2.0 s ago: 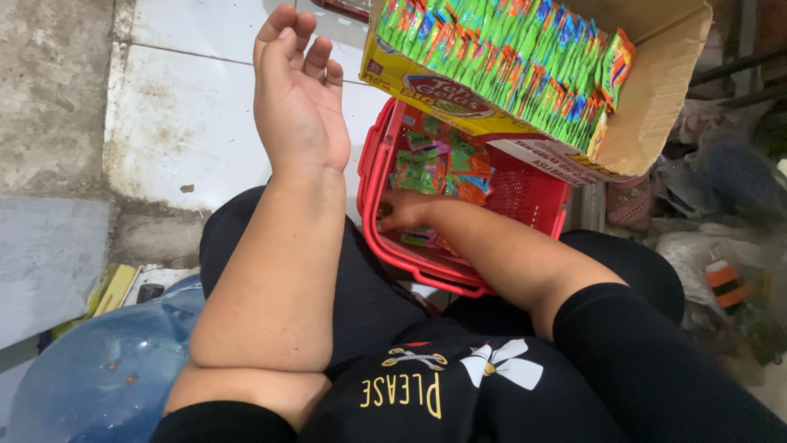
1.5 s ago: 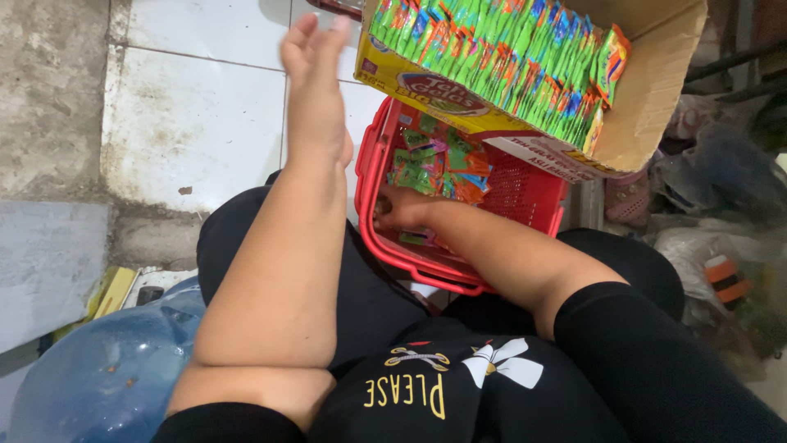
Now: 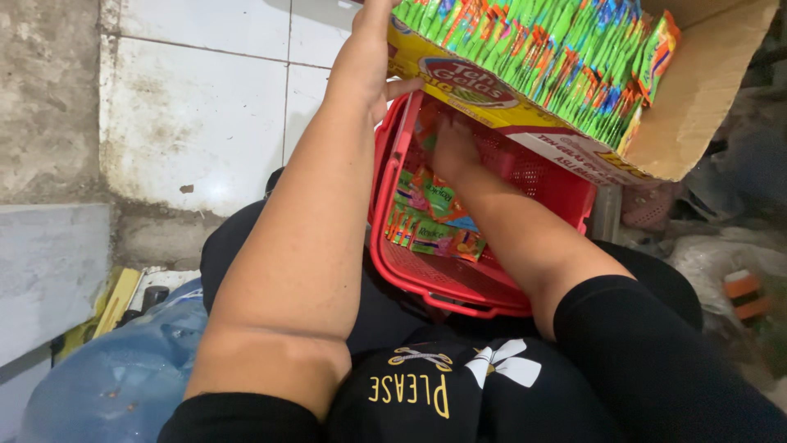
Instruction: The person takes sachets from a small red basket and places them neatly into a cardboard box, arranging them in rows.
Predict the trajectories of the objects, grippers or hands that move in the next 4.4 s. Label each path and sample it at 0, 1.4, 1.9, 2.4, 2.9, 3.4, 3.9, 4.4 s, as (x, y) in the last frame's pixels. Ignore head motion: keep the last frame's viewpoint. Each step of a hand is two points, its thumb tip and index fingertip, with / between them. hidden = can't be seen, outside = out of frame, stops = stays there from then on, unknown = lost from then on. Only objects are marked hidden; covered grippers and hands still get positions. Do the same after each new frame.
green and orange Rejoice sachet: hidden (430, 221) (463, 199) (495, 155) (479, 127) (521, 220) (379, 88) (372, 85)
left hand: outside outside/(407, 5) outside (469, 134)/(509, 133) (457, 122)/(491, 83) (497, 256)/(528, 231) (374, 61)/(418, 34) (349, 45)/(409, 25)
right hand: (425, 151)/(438, 115) (441, 235)/(437, 216) (477, 202)/(475, 190) (521, 176)/(532, 166) (522, 180)/(533, 155) (540, 209)/(521, 194) (426, 203)/(424, 190) (461, 205)/(460, 203)

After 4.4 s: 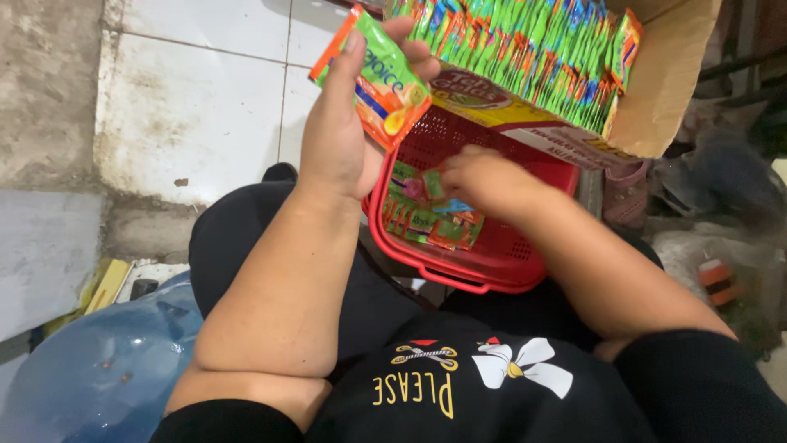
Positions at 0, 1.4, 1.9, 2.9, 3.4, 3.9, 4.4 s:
green and orange Rejoice 3-in-1 sachet: hidden (397, 95) (411, 102) (472, 152) hidden hidden hidden
green and orange Rejoice sachet: hidden hidden (490, 176) (538, 201) (504, 180) (403, 91) (403, 95)
left hand: (353, 40)/(406, 23) (382, 56)/(414, 36) (403, 61)/(432, 47) (483, 104)/(514, 121) (502, 121)/(533, 139) (375, 46)/(419, 29) (379, 53)/(418, 35)
right hand: (455, 198)/(454, 197) (441, 229)/(433, 225) (524, 174)/(523, 148) (555, 211)/(567, 140) (517, 179)/(566, 108) (416, 206)/(406, 190) (433, 220)/(433, 213)

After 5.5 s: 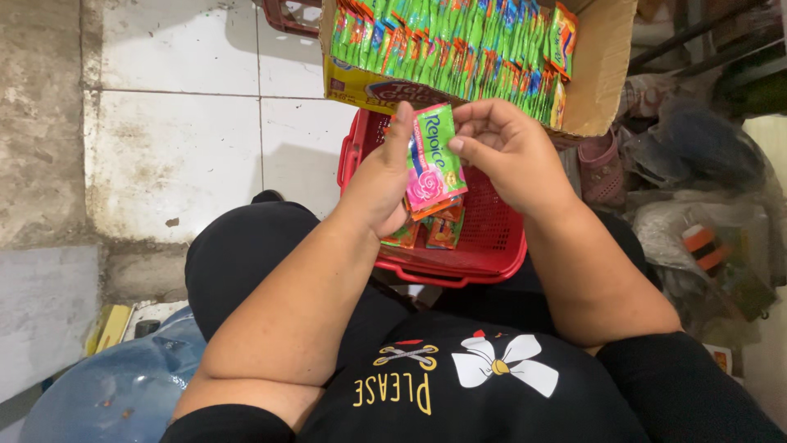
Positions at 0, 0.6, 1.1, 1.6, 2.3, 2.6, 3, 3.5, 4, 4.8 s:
green and pink Rejoice sachet: (432, 158) (435, 166) (399, 150) (329, 121) (338, 120) (371, 138) hidden hidden hidden hidden
green and orange Rejoice 3-in-1 sachet: hidden hidden hidden hidden (408, 229) (434, 152) (352, 121) (318, 113) (347, 123) (441, 170)
green and orange Rejoice sachet: hidden hidden hidden hidden hidden hidden hidden hidden (433, 222) (523, 108)
left hand: (396, 107)/(450, 122) (424, 125)/(449, 120) (390, 113)/(420, 100) (298, 82)/(324, 54) (304, 80)/(337, 59) (312, 105)/(399, 88) (340, 94)/(368, 70) (294, 89)/(312, 57) (331, 88)/(361, 77) (412, 157)/(448, 129)
right hand: (456, 142)/(456, 115) (449, 139)/(455, 129) (402, 182)/(410, 122) (397, 223)/(387, 213) (436, 230)/(431, 222) (463, 170)/(463, 166) (416, 157)/(432, 149) (383, 214)/(388, 217) (463, 231)/(468, 226) (527, 135)/(544, 136)

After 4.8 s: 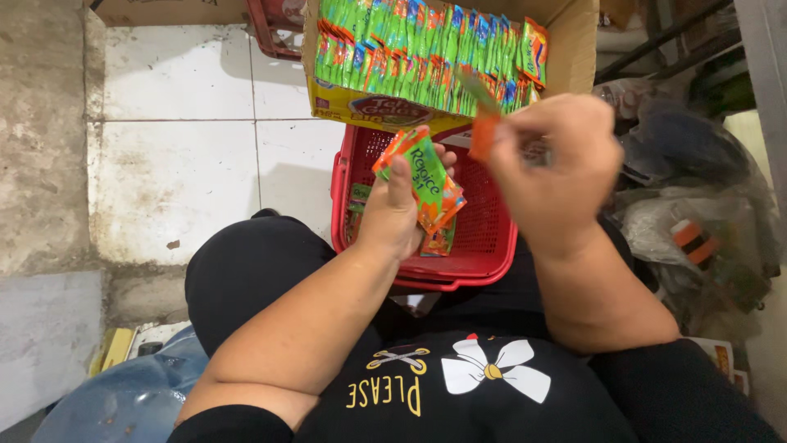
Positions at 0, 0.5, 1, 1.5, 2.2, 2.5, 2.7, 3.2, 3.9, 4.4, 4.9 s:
green and orange Rejoice sachet: (483, 113) (412, 176) (419, 196) (425, 189) (456, 183) (487, 172) (549, 98) (513, 70) (512, 56) (518, 47) hidden
left hand: (391, 164)/(428, 139) (396, 155)/(424, 126) (400, 169)/(436, 134) (433, 189)/(417, 129) (451, 189)/(436, 145) (482, 217)/(464, 143) (475, 181)/(480, 117) (469, 83)/(495, 56) (462, 87)/(492, 57) (480, 113)/(496, 67) (485, 111)/(506, 67)
right hand: (490, 138)/(503, 138) (401, 244)/(405, 194) (432, 256)/(429, 225) (459, 191)/(424, 163) (478, 193)/(462, 167) (497, 181)/(490, 153) (568, 107)/(559, 76) (541, 64)/(529, 46) (514, 99)/(515, 47) (511, 88)/(521, 41) (524, 60)/(525, 9)

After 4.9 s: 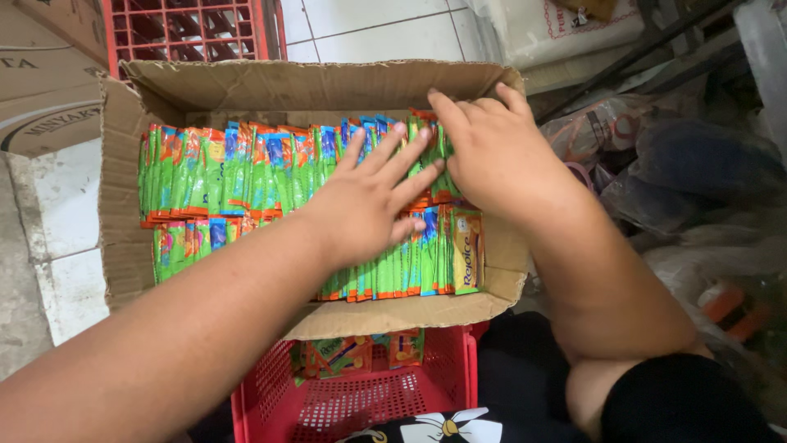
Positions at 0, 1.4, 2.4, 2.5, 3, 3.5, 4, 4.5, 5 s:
green and orange Rejoice sachet: hidden hidden hidden hidden (254, 363) (107, 387) (131, 380) (240, 335) hidden
green and pink Rejoice sachet: hidden (322, 307) (322, 307) (322, 307) hidden hidden hidden (270, 331) (158, 356)
left hand: (423, 226)/(437, 161) (389, 278)/(380, 186) (66, 376)/(56, 340) (62, 378)/(56, 341) (202, 381)/(232, 304) (72, 400)/(97, 331) (55, 403)/(133, 324) (175, 361)/(261, 285) (137, 347)/(168, 288)
right hand: (456, 155)/(439, 94) (464, 177)/(451, 147) (334, 317)/(346, 311) (331, 318)/(354, 312) (293, 373)/(290, 351) (342, 312)/(329, 281) (334, 315)/(323, 297) (314, 346)/(319, 350) (295, 376)/(289, 369)

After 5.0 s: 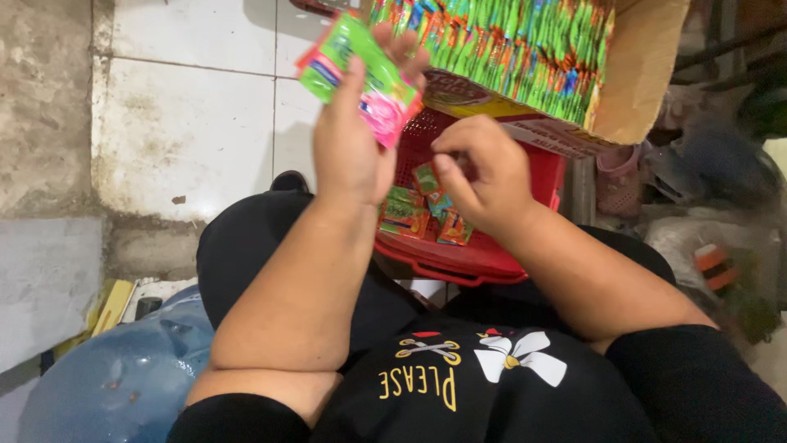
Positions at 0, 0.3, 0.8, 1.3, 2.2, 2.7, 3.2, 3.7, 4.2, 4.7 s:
green and pink Rejoice sachet: (360, 80) (346, 80) (344, 78) (406, 99) hidden hidden hidden hidden hidden hidden
green and orange Rejoice sachet: hidden hidden hidden (474, 153) (358, 97) (357, 86) hidden hidden hidden hidden
green and orange Rejoice 3-in-1 sachet: hidden hidden hidden hidden hidden (418, 188) (430, 120) (338, 95) stops
left hand: (356, 59)/(387, 29) (336, 59)/(361, 23) (350, 64)/(361, 26) (370, 71)/(433, 52) (338, 69)/(373, 45) (282, 54)/(361, 25) (400, 83)/(452, 70) (322, 69)/(335, 31) stops
right hand: (441, 159)/(442, 148) (407, 229)/(406, 211) (418, 215)/(412, 209) (503, 158)/(504, 144) (395, 220)/(396, 189) (450, 194)/(446, 185) (476, 122)/(485, 103) (395, 226)/(395, 201) (389, 212)/(387, 194) (438, 205)/(436, 193)

